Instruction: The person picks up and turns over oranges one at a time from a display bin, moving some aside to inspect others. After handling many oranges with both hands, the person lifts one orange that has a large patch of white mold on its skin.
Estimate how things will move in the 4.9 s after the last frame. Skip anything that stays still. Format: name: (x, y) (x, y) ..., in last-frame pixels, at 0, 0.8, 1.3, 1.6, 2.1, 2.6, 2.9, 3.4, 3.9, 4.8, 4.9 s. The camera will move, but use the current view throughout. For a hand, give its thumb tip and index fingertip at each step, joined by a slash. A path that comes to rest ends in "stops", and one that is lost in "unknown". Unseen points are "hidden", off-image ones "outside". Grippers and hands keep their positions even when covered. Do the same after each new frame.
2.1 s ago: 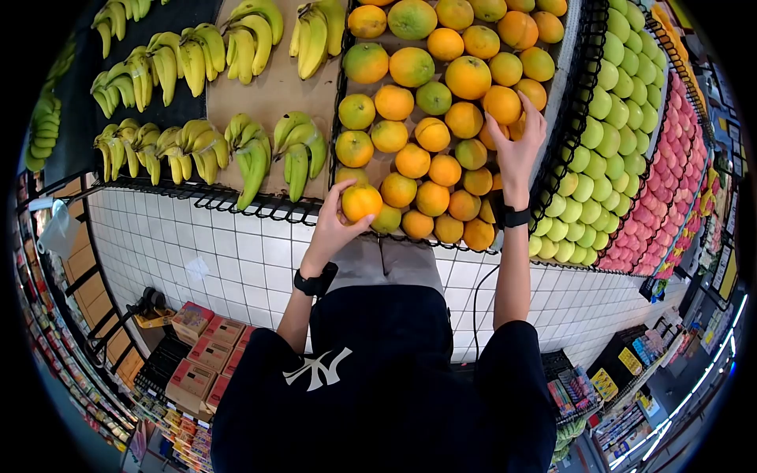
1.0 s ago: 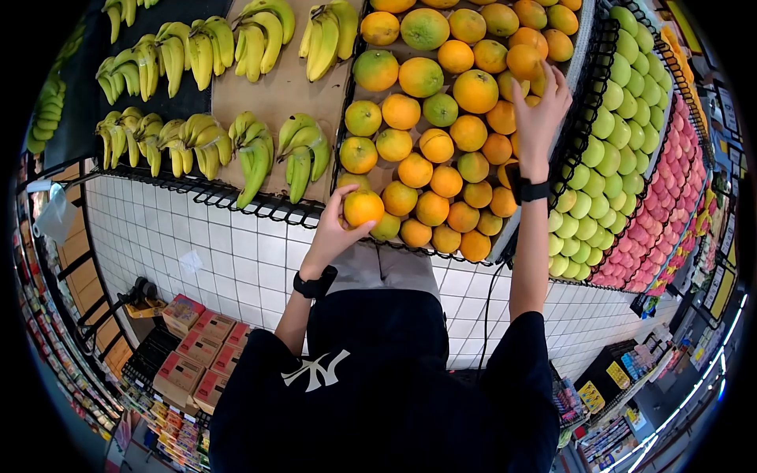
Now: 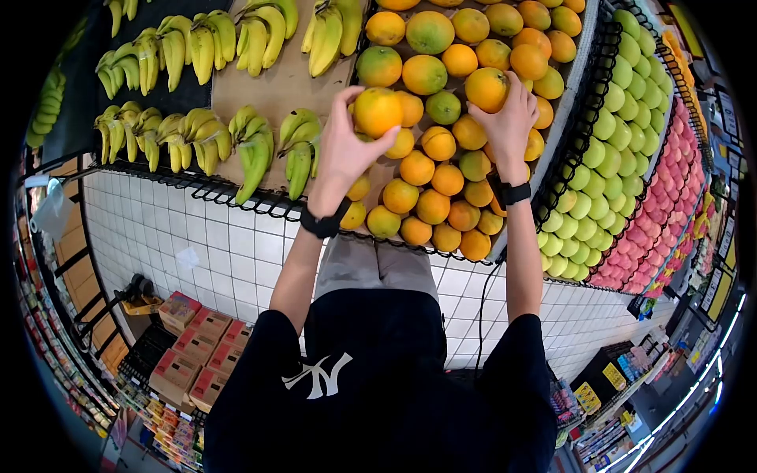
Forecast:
bright orange: (377, 111) (473, 70) (462, 62) stops
large yellow-orange orange: (487, 90) (549, 157) (510, 174) (479, 183) (400, 199) (405, 205) (395, 214) (419, 203) (435, 205) (443, 212) (445, 209)
dull greenish orange: (357, 187) (357, 187) (357, 187) (357, 187) (357, 187) (357, 187) (357, 187) (351, 220) (401, 148) (505, 95) (505, 95)
left hand: (394, 126)/(361, 87) (486, 85)/(467, 43) (433, 74)/(430, 48) (346, 159)/(344, 140) (364, 199)/(335, 170) (363, 194)/(338, 168) (363, 201)/(342, 172) (360, 235)/(344, 203) (411, 168)/(388, 127) (454, 118)/(447, 85) (381, 141)/(376, 122)
right hand: (472, 101)/(507, 71) (523, 156)/(566, 149) (488, 179)/(531, 161) (460, 193)/(503, 166) (380, 215)/(418, 173) (387, 221)/(422, 183) (379, 229)/(413, 188) (400, 214)/(433, 182) (417, 214)/(451, 185) (426, 220)/(459, 195) (429, 217)/(461, 192)

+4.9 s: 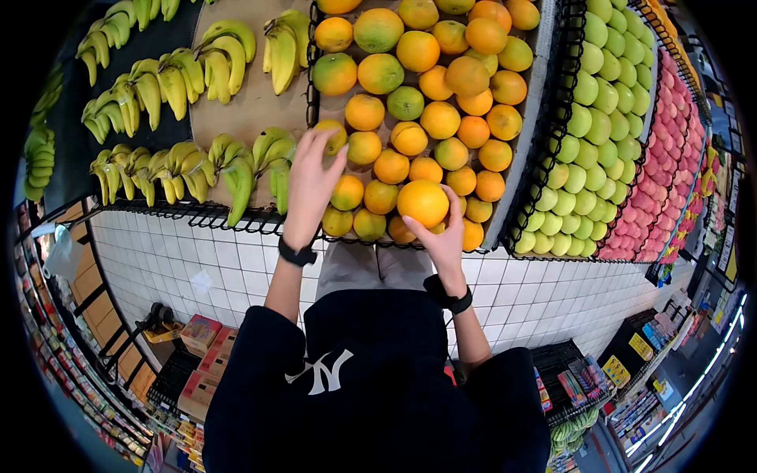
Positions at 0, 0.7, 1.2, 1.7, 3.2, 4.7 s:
large yellow-orange orange: (422, 203) (386, 190) (339, 190) (329, 191) stops
orange with green patch: (347, 192) (328, 204) (288, 233) (294, 226) (460, 213) (484, 156)
left hand: (344, 147)/(336, 128) (344, 215)/(318, 179) (310, 235)/(276, 213) (314, 231)/(283, 206) (396, 203)/(368, 174) (385, 205)/(354, 177)
right hand: (405, 214)/(437, 183) (363, 207)/(403, 168) (327, 206)/(352, 167) (319, 205)/(340, 166) (441, 223)/(476, 196) (464, 160)/(504, 140)

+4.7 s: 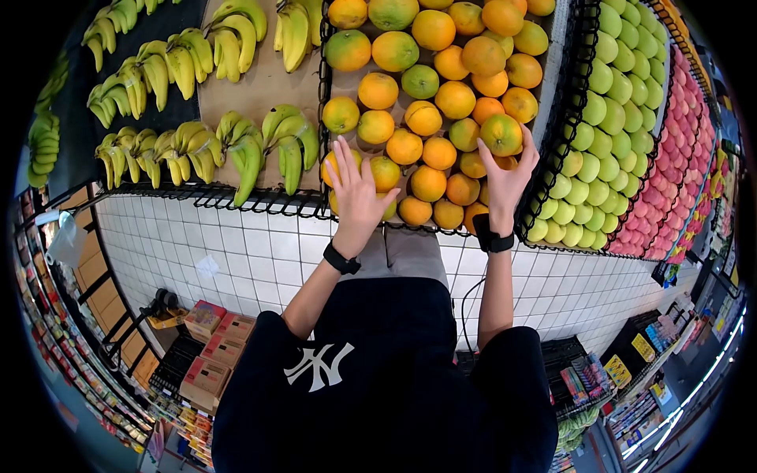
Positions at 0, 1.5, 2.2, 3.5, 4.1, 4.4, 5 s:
orange with green patch: (502, 135) (504, 107) (509, 97) stops
large green-topped orange: (393, 9) (393, 9) (393, 9) outside (408, 201) (412, 185) (407, 185)
green-tinged orange: (382, 174) (382, 174) (382, 174) (382, 174) (382, 174) (382, 174) (372, 57)
left hand: (397, 185)/(366, 155) (394, 191)/(370, 156) (391, 192)/(367, 159) (392, 194)/(367, 161) (388, 193)/(371, 157) (387, 195)/(371, 158) (392, 69)/(355, 32)
right hand: (480, 140)/(520, 122) (473, 103)/(528, 83) (394, 73)/(402, 34) (375, 11)/outside (415, 185)/(405, 180) (424, 161)/(407, 166) (422, 165)/(405, 173)

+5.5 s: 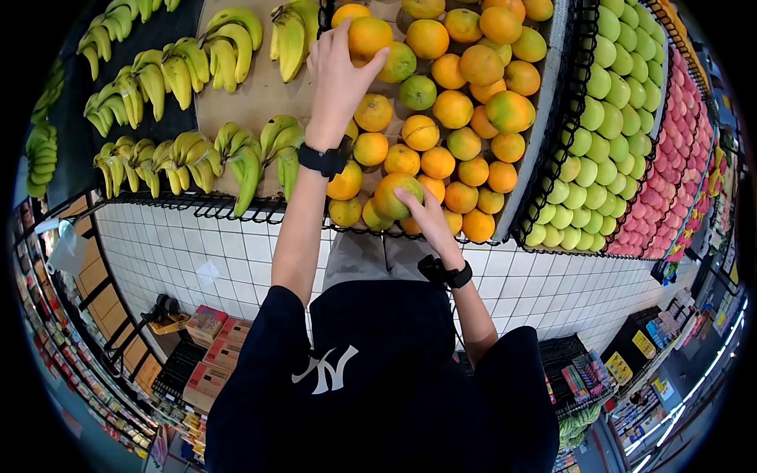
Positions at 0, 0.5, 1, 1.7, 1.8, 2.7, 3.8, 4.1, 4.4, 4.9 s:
large green-topped orange: (399, 196) (404, 191) (414, 196) (412, 203) (405, 204) (383, 186) stops
orange: (401, 161) (401, 161) (401, 161) (404, 158) (403, 157) (401, 152) (373, 155) (352, 172) (349, 173) (335, 173)
orange with dark scar: (420, 131) (420, 131) (420, 131) (420, 131) (420, 131) (420, 131) (420, 131) (420, 131) (420, 131) (404, 142)
left hand: (387, 48)/(348, 14) (370, 164)/(385, 138) (391, 172)/(406, 141) (388, 170)/(407, 136) (390, 170)/(405, 135) (391, 167)/(404, 128) (378, 175)/(371, 132) (362, 189)/(344, 148) (365, 189)/(339, 148) (348, 184)/(325, 150)
right hand: (396, 186)/(397, 181) (411, 178)/(400, 179) (419, 184)/(418, 176) (398, 211)/(421, 182) (390, 210)/(415, 186) (370, 192)/(399, 169) (427, 177)/(455, 155) (426, 174)/(453, 148) (423, 167)/(441, 129) (418, 156)/(411, 119)

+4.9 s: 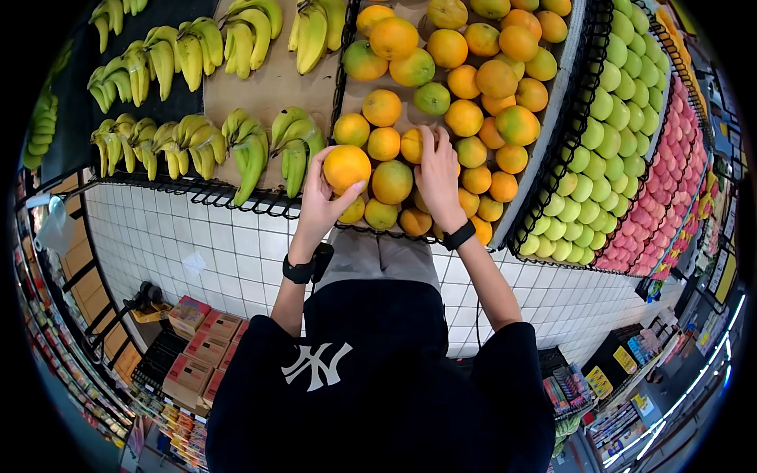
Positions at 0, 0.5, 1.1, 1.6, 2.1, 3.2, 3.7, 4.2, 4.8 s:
green-tinged orange: (394, 38) (394, 38) (394, 38) (394, 38) (394, 38) (398, 8) (415, 11) (413, 7) (408, 16)
orange: (347, 169) (354, 166) (473, 50) (479, 45) stops
orange with dark scar: (415, 145) (424, 139) (543, 93) (534, 88) stops
small orange: (444, 167) (444, 167) (444, 167) (444, 167) (444, 167) (444, 167) (444, 167) (470, 144) (555, 36)
left hand: (361, 180)/(340, 145) (368, 181)/(347, 142) (483, 66)/(479, 21) (481, 59)/(498, 20) (474, 69)/(483, 28) (410, 25)/outside (427, 25)/outside (418, 20)/outside (364, 82)/(353, 39)
right hand: (426, 160)/(424, 123) (416, 156)/(435, 123) (531, 102)/(556, 83) (519, 90)/(549, 71) (537, 108)/(570, 95) (450, 176)/(472, 158) (429, 174)/(459, 145) (451, 151)/(483, 122) (537, 31)/(562, 24)

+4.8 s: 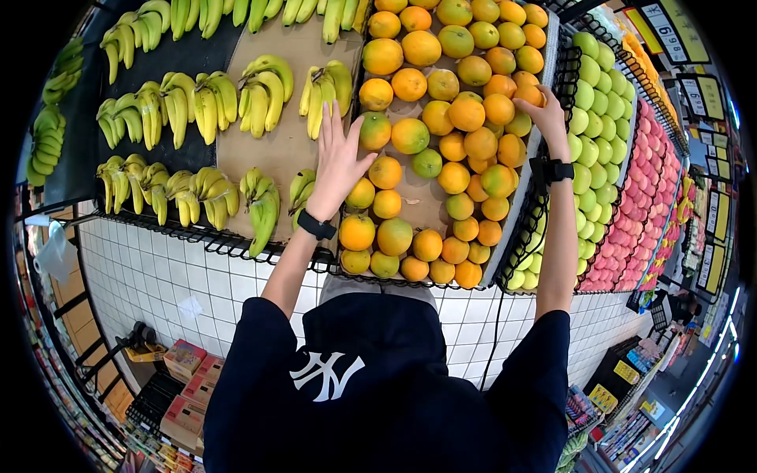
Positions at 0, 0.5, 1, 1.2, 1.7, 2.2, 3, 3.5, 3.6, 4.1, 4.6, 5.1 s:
small orange: (529, 98) (514, 85) (490, 78) (484, 80) (477, 92) stops
small dull orange: (427, 245) (427, 245) (427, 245) (427, 245) (427, 245) (427, 245) (426, 242) (444, 240) (449, 242) (442, 229) (442, 200) (447, 202)
large half-green orange: (374, 130) (374, 130) (374, 130) (374, 130) (374, 130) (374, 130) (378, 131) (372, 154) (372, 157) (401, 232) (435, 251) (429, 247)
left hand: (372, 151)/(363, 114) (378, 147)/(364, 106) (368, 146)/(371, 107) (367, 147)/(373, 108) (361, 144)/(376, 108) (368, 145)/(379, 108) (381, 147)/(380, 107) (374, 168)/(370, 131) (374, 172)/(370, 135) (398, 249)/(404, 209) (429, 264)/(445, 232) (424, 253)/(430, 231)
right hand: (514, 96)/(535, 83) (499, 84)/(517, 68) (476, 88)/(490, 60) (472, 88)/(491, 59) (500, 104)/(512, 85) (420, 257)/(434, 226) (414, 251)/(436, 226) (431, 245)/(456, 222) (435, 246)/(459, 222) (428, 239)/(448, 212) (433, 211)/(444, 181) (434, 212)/(455, 185)

